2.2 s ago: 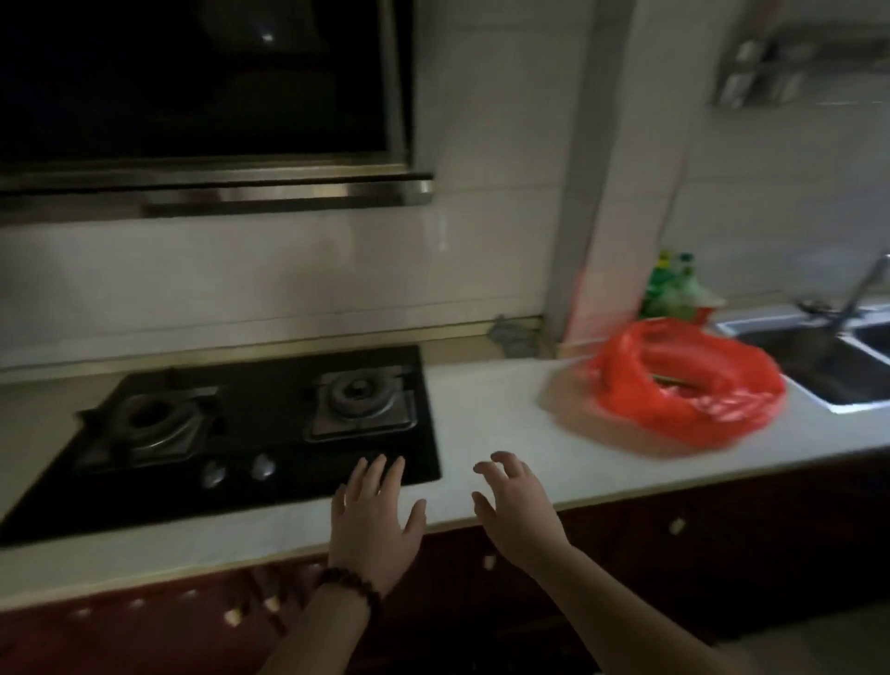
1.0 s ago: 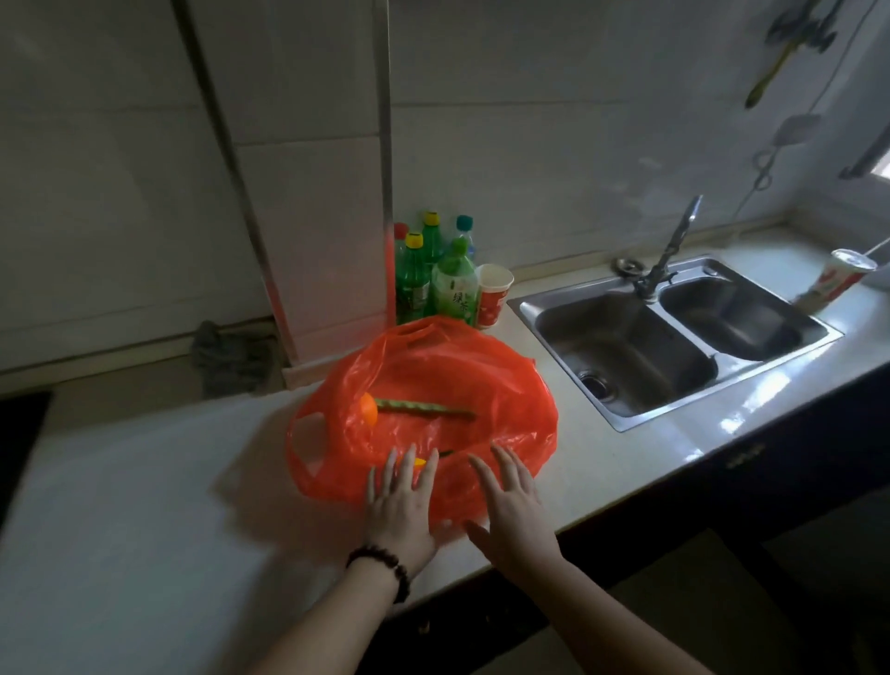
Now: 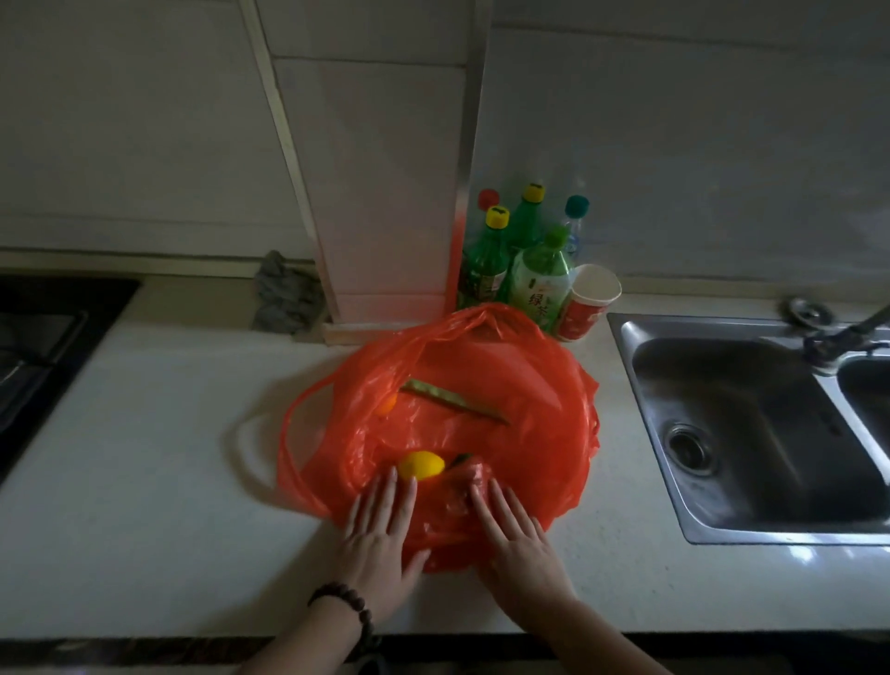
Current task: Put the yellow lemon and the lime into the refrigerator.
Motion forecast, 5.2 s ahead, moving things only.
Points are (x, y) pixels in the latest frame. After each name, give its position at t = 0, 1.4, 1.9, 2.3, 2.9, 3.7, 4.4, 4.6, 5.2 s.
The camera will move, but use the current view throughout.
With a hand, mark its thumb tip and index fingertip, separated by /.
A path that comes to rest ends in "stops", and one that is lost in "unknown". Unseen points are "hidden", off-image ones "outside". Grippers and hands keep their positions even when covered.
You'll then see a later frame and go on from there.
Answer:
yellow lemon: (420, 466) (425, 456) (326, 435) outside hidden hidden hidden hidden hidden
dark green lime: (460, 459) (491, 464) (407, 419) (11, 584) hidden hidden hidden hidden hidden
left hand: (428, 550)/(406, 480) (434, 477)/(435, 430) (355, 441)/(323, 409) outside unknown
right hand: (473, 553)/(478, 483) (473, 486)/(472, 445) (385, 440)/(396, 401) outside unknown

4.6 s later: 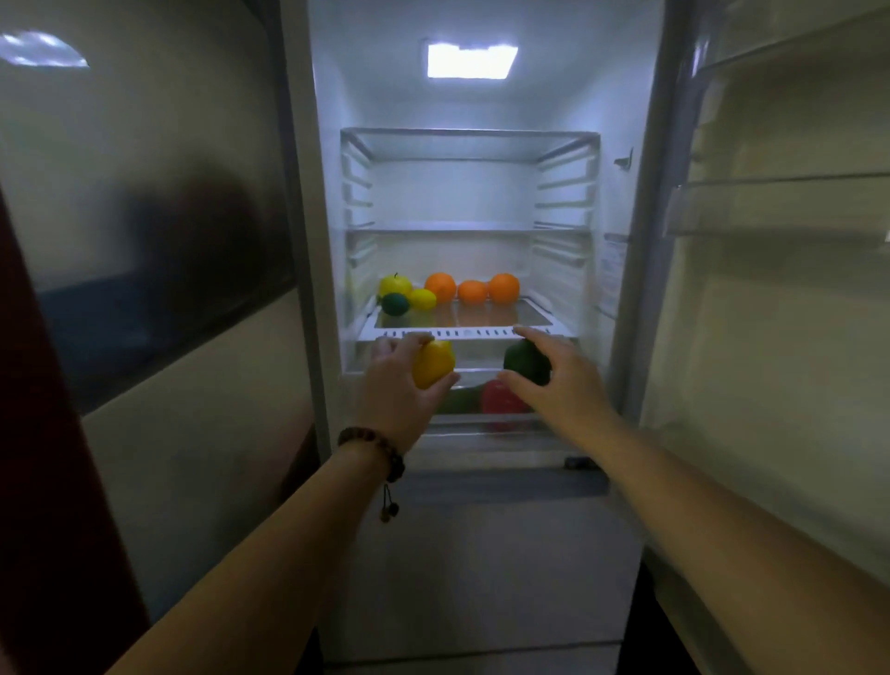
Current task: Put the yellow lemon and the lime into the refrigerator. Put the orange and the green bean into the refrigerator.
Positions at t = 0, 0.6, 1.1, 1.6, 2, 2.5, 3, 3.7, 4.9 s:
yellow lemon: (432, 363) (448, 279) (462, 292) (463, 296) stops
dark green lime: (527, 362) (499, 281) (491, 296) stops
left hand: (457, 372)/(431, 331) (454, 287)/(446, 267) (459, 298)/(459, 280) (463, 301)/(461, 278) (464, 297)/(457, 269) (463, 336)/(453, 299) (557, 439)/(544, 376) unknown
right hand: (499, 372)/(514, 323) (490, 289)/(497, 268) (489, 303)/(488, 286) (491, 302)/(486, 279) (485, 304)/(492, 274) (491, 355)/(504, 322) (596, 464)/(608, 408) unknown

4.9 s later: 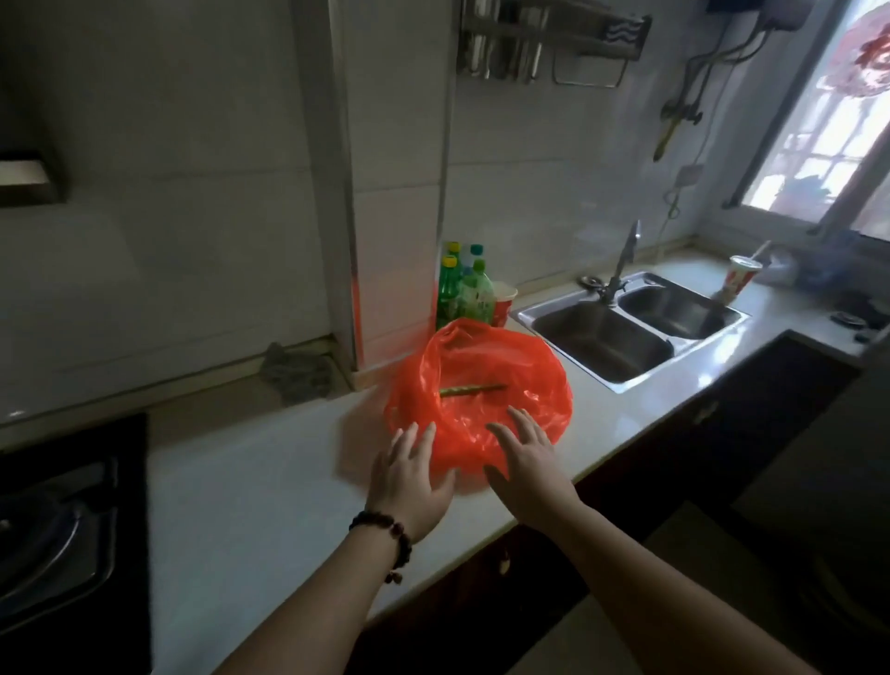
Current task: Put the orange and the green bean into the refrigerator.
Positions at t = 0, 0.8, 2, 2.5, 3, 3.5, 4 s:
orange: hidden hidden (429, 400) (434, 356) (413, 353) outside hidden
green bean pod: (470, 390) (470, 390) (443, 391) (451, 374) (423, 347) (327, 576) hidden
red plastic bag: (480, 397) (495, 377) (496, 372) (496, 372) (496, 372) (496, 372) hidden
left hand: (457, 461)/(430, 415) (475, 379)/(468, 357) (448, 398)/(418, 382) (453, 359)/(420, 338) (436, 352)/(395, 334) (377, 607)/(256, 674) unknown
right hand: (481, 461)/(487, 413) (485, 372)/(476, 350) (461, 388)/(440, 382) (462, 365)/(448, 362) (450, 347)/(431, 339) (361, 545)/(320, 546) unknown

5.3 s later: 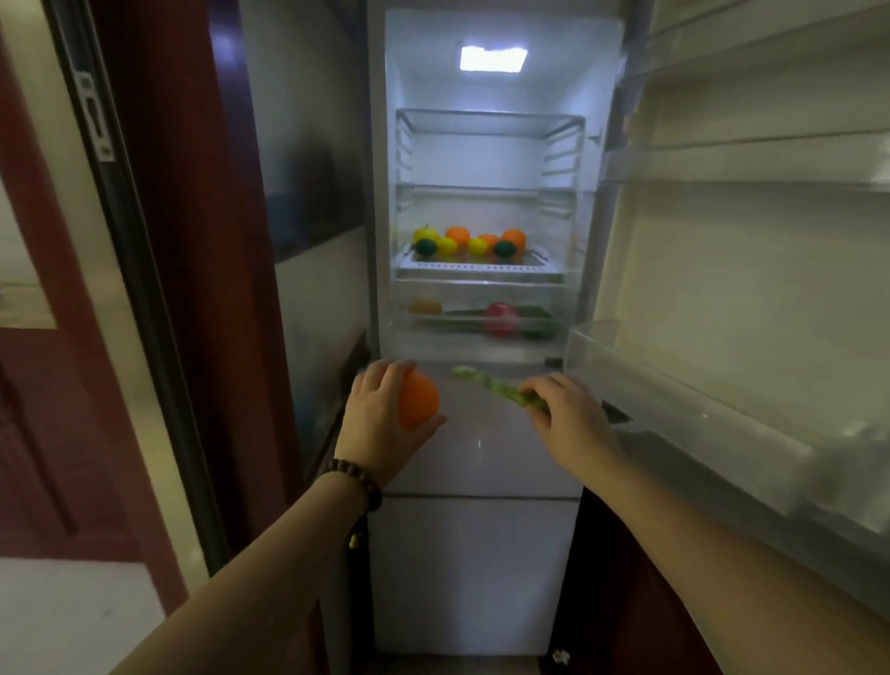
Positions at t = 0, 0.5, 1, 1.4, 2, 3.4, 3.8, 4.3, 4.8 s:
orange: (414, 398) (411, 296) (394, 251) (402, 253) (437, 252) (461, 240) stops
green bean pod: (501, 388) (481, 256) (455, 283) (451, 294) (445, 311) hidden hidden hidden hidden
left hand: (444, 417)/(411, 359) (431, 297)/(409, 262) (423, 252)/(402, 220) (430, 256)/(414, 222) (450, 255)/(441, 222) (465, 240)/(458, 216) (469, 244)/(460, 232) (464, 288)/(448, 268) (470, 292)/(409, 280)
right hand: (532, 406)/(523, 394) (506, 269)/(501, 262) (455, 288)/(447, 285) (442, 297)/(436, 291) (488, 266)/(496, 256) (494, 267)/(497, 260) (484, 256)/(487, 251) (509, 295)/(530, 279) (488, 300)/(545, 286)

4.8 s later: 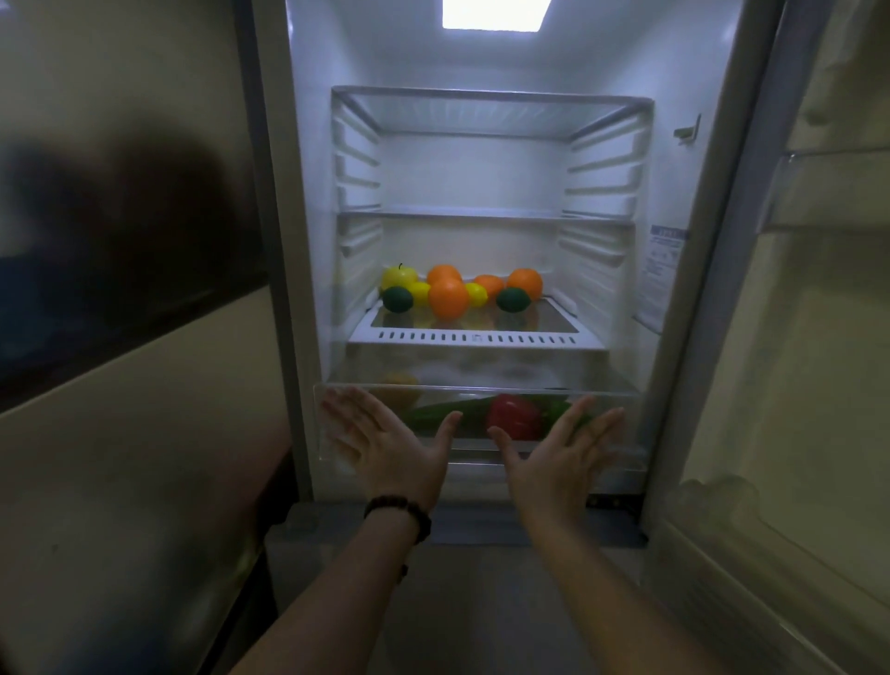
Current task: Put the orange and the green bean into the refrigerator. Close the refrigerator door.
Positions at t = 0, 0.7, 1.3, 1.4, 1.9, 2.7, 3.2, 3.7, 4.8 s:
clear plastic crisper drawer: (477, 429) (477, 388) (475, 379) (475, 378) (471, 394) (471, 394) (471, 394) (471, 394) hidden
upper refrigerator door: (793, 348) (793, 348) (793, 348) (793, 348) (793, 348) (793, 348) (793, 348) outside (604, 228)
left hand: (458, 411)/(347, 387) (452, 383)/(372, 362) (442, 390)/(377, 353) (431, 394)/(375, 351) (451, 490)/(402, 423) outside unknown
right hand: (490, 424)/(595, 396) (474, 396)/(553, 372) (476, 391)/(547, 365) (486, 393)/(549, 364) (528, 481)/(563, 421) unknown

